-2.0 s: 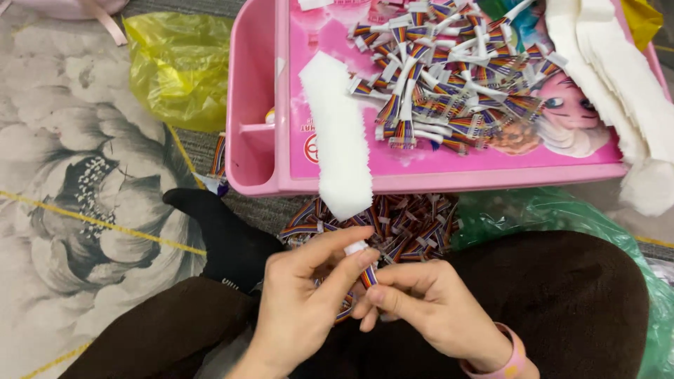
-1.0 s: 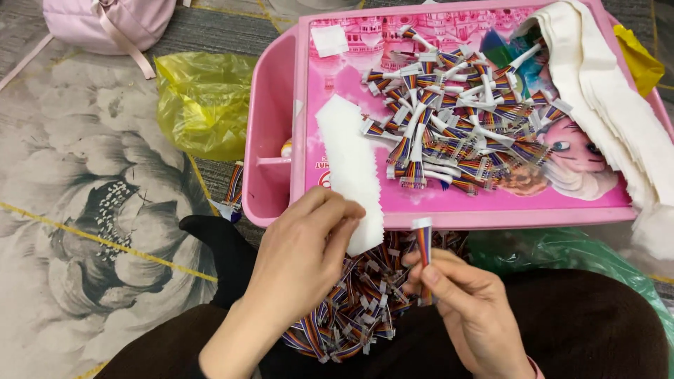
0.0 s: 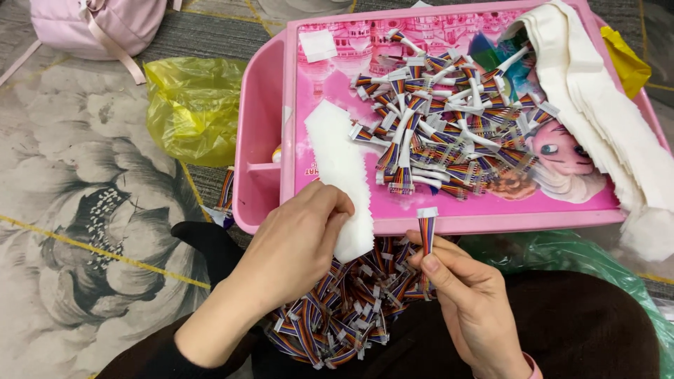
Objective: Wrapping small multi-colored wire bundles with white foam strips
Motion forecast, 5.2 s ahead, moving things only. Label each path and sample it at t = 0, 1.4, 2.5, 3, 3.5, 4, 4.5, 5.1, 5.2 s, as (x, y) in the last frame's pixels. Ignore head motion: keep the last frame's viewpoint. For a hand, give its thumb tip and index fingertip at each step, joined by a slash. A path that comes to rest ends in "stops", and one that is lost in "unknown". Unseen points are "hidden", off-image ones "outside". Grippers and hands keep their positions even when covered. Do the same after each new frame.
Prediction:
multi-colored wire bundle: (428, 251) (411, 271) (387, 274) (394, 293) (381, 314) (387, 326) (380, 322) (375, 320) (380, 309)
small white foam square: hidden (390, 297) (378, 286) (382, 283) (382, 305) (380, 326) (379, 321) (375, 320) (382, 308)
left hand: (340, 220)/(343, 215) (370, 302)/(351, 272) (388, 288)/(380, 294) (356, 309)/(368, 319) (368, 337)/(376, 326) (371, 342)/(375, 339) (370, 329)/(365, 327) (372, 321)/(366, 312) (380, 315)/(371, 312)
right hand: (428, 264)/(413, 259) (417, 284)/(396, 286) (406, 305)/(388, 282) (403, 310)/(403, 300) (393, 328)/(399, 325) (395, 336)/(385, 314) (393, 332)/(387, 323) (383, 327)/(383, 315) (390, 322)/(389, 312)

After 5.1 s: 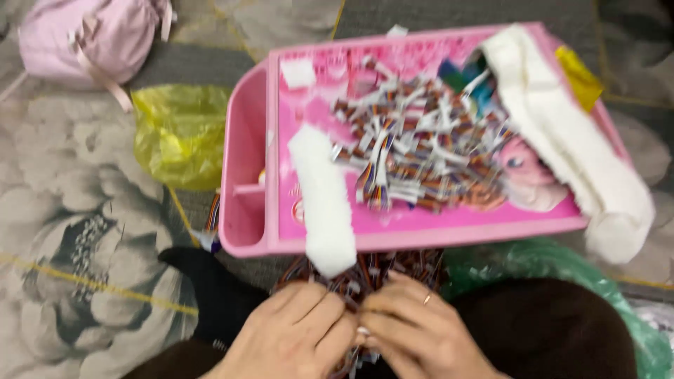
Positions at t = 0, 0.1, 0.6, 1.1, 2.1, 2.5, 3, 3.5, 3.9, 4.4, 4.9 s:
multi-colored wire bundle: (361, 331) (367, 320) (404, 141) (405, 133) stops
small white foam square: (361, 331) (369, 319) (404, 141) (405, 133) stops
multi-colored wire bundle: hidden hidden hidden hidden hidden (350, 322) (349, 309) (357, 324) (356, 322) (413, 267) (409, 266)
left hand: (355, 329)/(348, 320) (363, 323)/(353, 320) (424, 145)/(400, 175) (323, 305)/(323, 305) (379, 332)/(383, 305) (358, 321)/(367, 300) (341, 295)/(348, 276) (359, 336)/(363, 328) (355, 334)/(352, 332) (323, 235)/(328, 230) (323, 240)/(323, 235)
right hand: (367, 336)/(366, 324) (373, 331)/(373, 320) (430, 260)/(404, 249) (471, 240)/(449, 240) (400, 264)/(393, 240) (363, 316)/(351, 334) (359, 313)/(344, 334) (368, 334)/(350, 363) (364, 334)/(350, 345) (414, 279)/(402, 261) (411, 278)/(398, 265)

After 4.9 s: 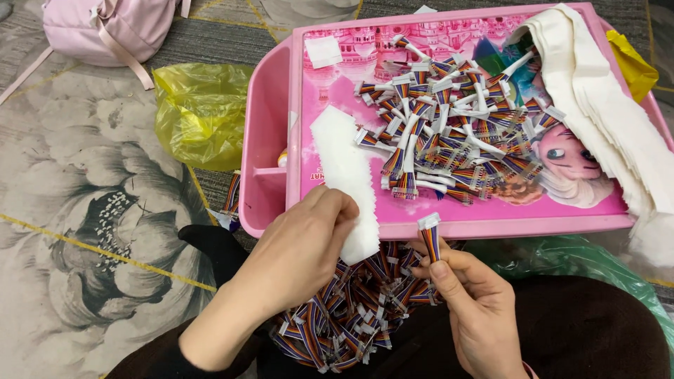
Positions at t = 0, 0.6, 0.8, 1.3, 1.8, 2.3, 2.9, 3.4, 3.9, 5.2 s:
multi-colored wire bundle: (435, 258) (430, 251) (415, 272) (398, 275) (389, 275) (396, 290) (395, 323) (384, 325) (378, 317) (390, 199)
small white foam square: hidden (387, 313) (381, 292) (388, 299) (381, 284) (388, 281) (389, 321) (382, 326) (377, 317) (390, 199)
left hand: (347, 227)/(346, 222) (365, 325)/(358, 312) (375, 298)/(354, 259) (397, 302)/(389, 301) (392, 284)/(385, 291) (351, 308)/(369, 327) (375, 339)/(379, 336) (366, 333)/(368, 326) (365, 322)/(358, 322) (410, 188)/(381, 219)
right hand: (437, 270)/(423, 256) (434, 270)/(417, 259) (426, 287)/(407, 285) (406, 298)/(395, 278) (410, 301)/(396, 279) (407, 310)/(406, 300) (396, 335)/(397, 316) (395, 336)/(388, 326) (395, 328)/(385, 316) (464, 261)/(447, 254)

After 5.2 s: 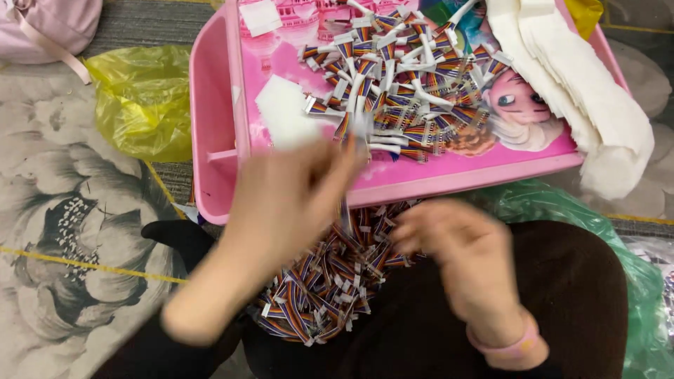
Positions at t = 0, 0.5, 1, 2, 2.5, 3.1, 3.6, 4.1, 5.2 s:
multi-colored wire bundle: (353, 174) (337, 102) stops
small white foam square: (353, 174) (337, 102) stops
multi-colored wire bundle: hidden hidden (364, 276) (355, 267) (413, 215) (411, 212) (411, 211) (410, 208) (376, 246)
left hand: (360, 157)/(338, 193) (386, 237)/(403, 213) (352, 255)/(363, 237) (325, 264)/(333, 254) (304, 195)/(308, 190) (302, 194)/(309, 190) (308, 192)/(310, 193) (313, 204)/(307, 207) (337, 270)/(335, 266)
right hand: (430, 229)/(413, 224) (538, 181)/(508, 182) (381, 266)/(358, 274) (372, 277)/(357, 285) (415, 228)/(399, 211) (414, 222)/(399, 205) (413, 221)/(397, 205) (411, 220)/(397, 203) (385, 258)/(366, 254)

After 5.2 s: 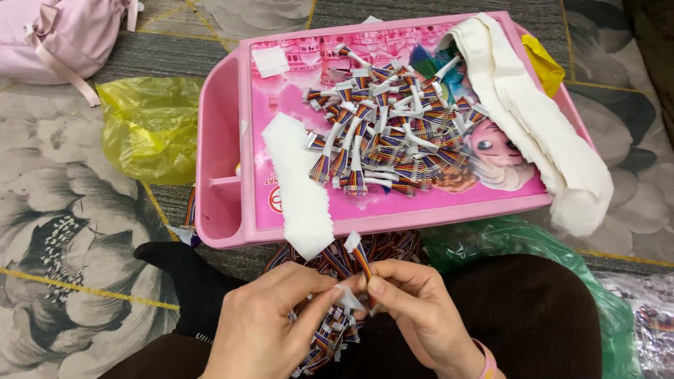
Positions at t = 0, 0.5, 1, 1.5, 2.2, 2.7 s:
multi-colored wire bundle: (366, 274) (359, 270) (354, 274) (350, 274) (346, 314) (366, 329)
small white foam square: (349, 298) (353, 286) (348, 287) (346, 281) (352, 305) (357, 334)
left hand: (332, 295)/(330, 292) (359, 287)/(353, 287) (359, 282)/(348, 290) (356, 267)/(335, 287) (341, 330)/(348, 333) (347, 348)/(347, 339)
right hand: (375, 285)/(357, 281) (369, 286)/(358, 271) (364, 293)/(349, 278) (369, 295)/(365, 286) (365, 333)/(361, 325) (372, 338)/(369, 332)

